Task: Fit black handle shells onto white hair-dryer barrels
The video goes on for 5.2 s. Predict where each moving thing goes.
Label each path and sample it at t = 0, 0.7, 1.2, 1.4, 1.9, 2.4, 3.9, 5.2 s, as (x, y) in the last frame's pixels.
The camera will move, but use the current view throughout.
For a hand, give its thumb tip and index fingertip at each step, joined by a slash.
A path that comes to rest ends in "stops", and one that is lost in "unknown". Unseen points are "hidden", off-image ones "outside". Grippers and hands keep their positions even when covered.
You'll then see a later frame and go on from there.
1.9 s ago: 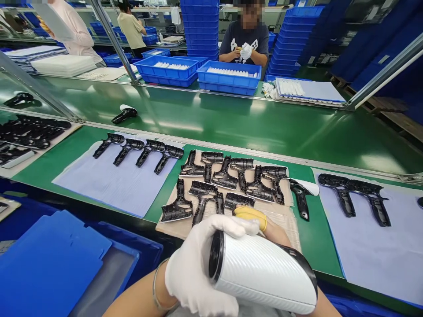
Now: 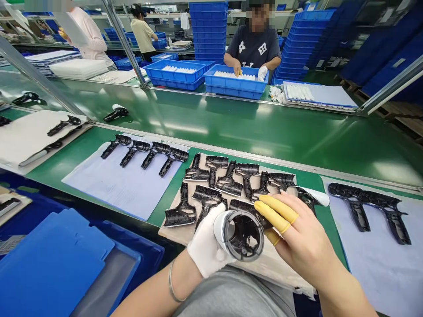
white and black hair-dryer housing: (243, 233) (285, 134) (280, 135) stops
black and white hair-dryer half shell: (236, 217) (236, 217) (236, 217) (236, 217) (219, 222) (213, 222) (245, 267) hidden
black and white hair-dryer half shell: (243, 208) (243, 208) (243, 208) (243, 208) (246, 221) (251, 222) (276, 270) hidden
left hand: (227, 204)/(241, 218) (225, 245)/(235, 231) (233, 234)/(228, 235) (228, 233)/(230, 236) (218, 218)/(217, 221) (216, 224)/(214, 216) (256, 288)/(261, 272) unknown
right hand: (268, 218)/(256, 205) (281, 140)/(286, 142) (273, 143)/(278, 142) (264, 177)/(264, 174) (247, 238)/(251, 237) (254, 222)/(246, 229) (246, 290)/(246, 241) unknown

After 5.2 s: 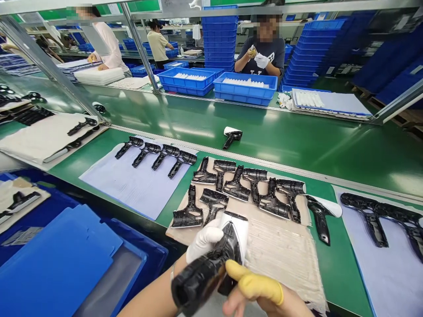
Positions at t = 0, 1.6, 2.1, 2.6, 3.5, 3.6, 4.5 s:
black and white hair-dryer half shell: hidden (240, 234) (246, 238) (248, 245) (257, 271) (258, 277) (270, 311)
black and white hair-dryer half shell: hidden (239, 220) (243, 220) (246, 224) (257, 241) (258, 244) (272, 277)

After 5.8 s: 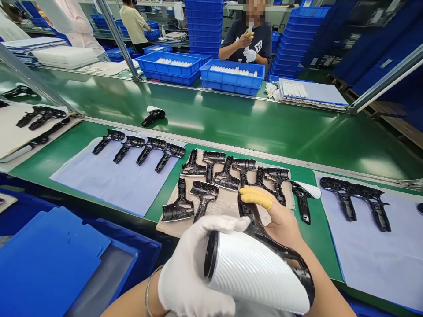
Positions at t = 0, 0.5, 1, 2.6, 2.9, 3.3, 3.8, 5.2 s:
black and white hair-dryer half shell: hidden (243, 284) (234, 254) (271, 128) (246, 123) stops
black and white hair-dryer half shell: (261, 262) (255, 260) (245, 240) (270, 125) (246, 120) stops
black and white hair-dryer half shell: (178, 207) (178, 207) (178, 207) (178, 207) (182, 209) (148, 203) (185, 210) (240, 254)
black and white hair-dryer half shell: (204, 195) (204, 195) (204, 195) (204, 195) (204, 195) (208, 204) (237, 222) (270, 256)
left hand: outside/(229, 229) outside/(231, 228) (224, 238)/(226, 206) (175, 207)/(189, 195) (176, 202)/(182, 202) (157, 203)/(158, 212) (183, 205)/(187, 193) (237, 257)/(242, 240)
right hand: (247, 213)/(242, 201) (263, 198)/(253, 190) (276, 227)/(257, 231) (266, 138)/(274, 137) (214, 185)/(211, 179) (207, 211)/(206, 209) (244, 237)/(246, 229) (252, 271)/(249, 235)

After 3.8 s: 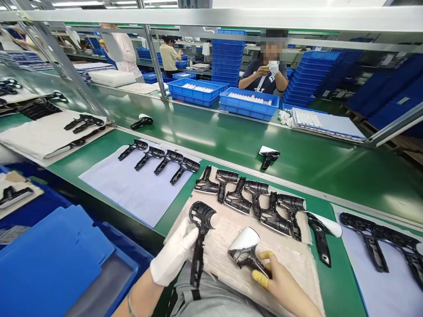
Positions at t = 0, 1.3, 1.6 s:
black and white hair-dryer half shell: (200, 229) (259, 288) (261, 288)
black and white hair-dryer half shell: (247, 250) (291, 296) (292, 296)
left hand: (200, 224)/(203, 211) (257, 292)/(261, 272) (261, 296)/(259, 280)
right hand: (255, 269)/(257, 261) (274, 311)/(271, 268) outside/(261, 278)

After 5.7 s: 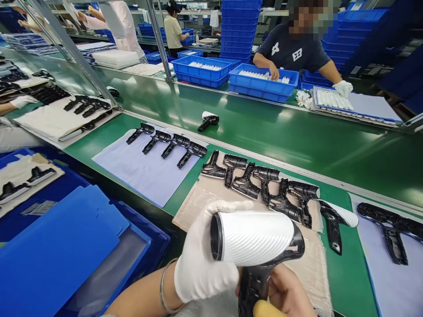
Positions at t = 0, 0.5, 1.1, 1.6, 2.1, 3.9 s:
black and white hair-dryer half shell: (256, 245) (262, 255) (261, 256) (276, 266) (287, 284) outside
black and white hair-dryer half shell: (254, 222) (262, 228) (263, 229) (277, 236) (288, 250) (327, 294)
left hand: (240, 283)/(235, 209) (267, 305)/(237, 220) (252, 266)/(235, 219) outside/(241, 216) (260, 316)/(245, 221) (284, 311)/(271, 235)

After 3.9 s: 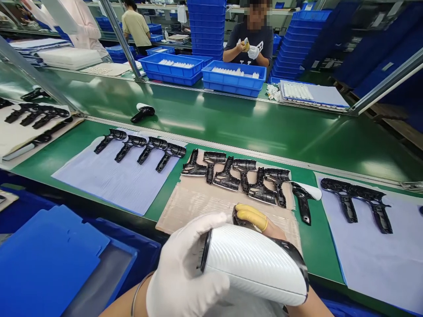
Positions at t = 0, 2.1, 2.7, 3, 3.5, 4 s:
black and white hair-dryer half shell: (254, 289) (222, 223) (275, 131) (270, 130) (260, 128) (260, 128)
black and white hair-dryer half shell: (258, 255) (229, 210) (273, 127) (269, 126) (259, 124) (259, 124)
black and white hair-dryer half shell: (194, 166) (194, 166) (194, 166) (194, 166) (196, 170) (163, 192)
right hand: (243, 230)/(237, 215) (248, 209)/(238, 192) (271, 138)/(274, 140) unknown

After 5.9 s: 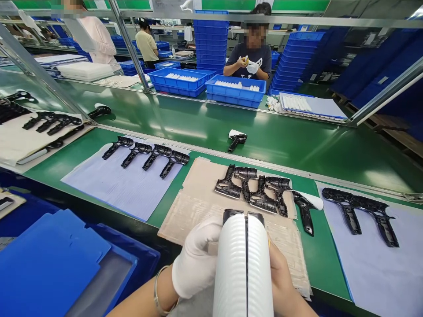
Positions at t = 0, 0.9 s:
right hand: (249, 259)/(244, 233) (251, 259)/(242, 243)

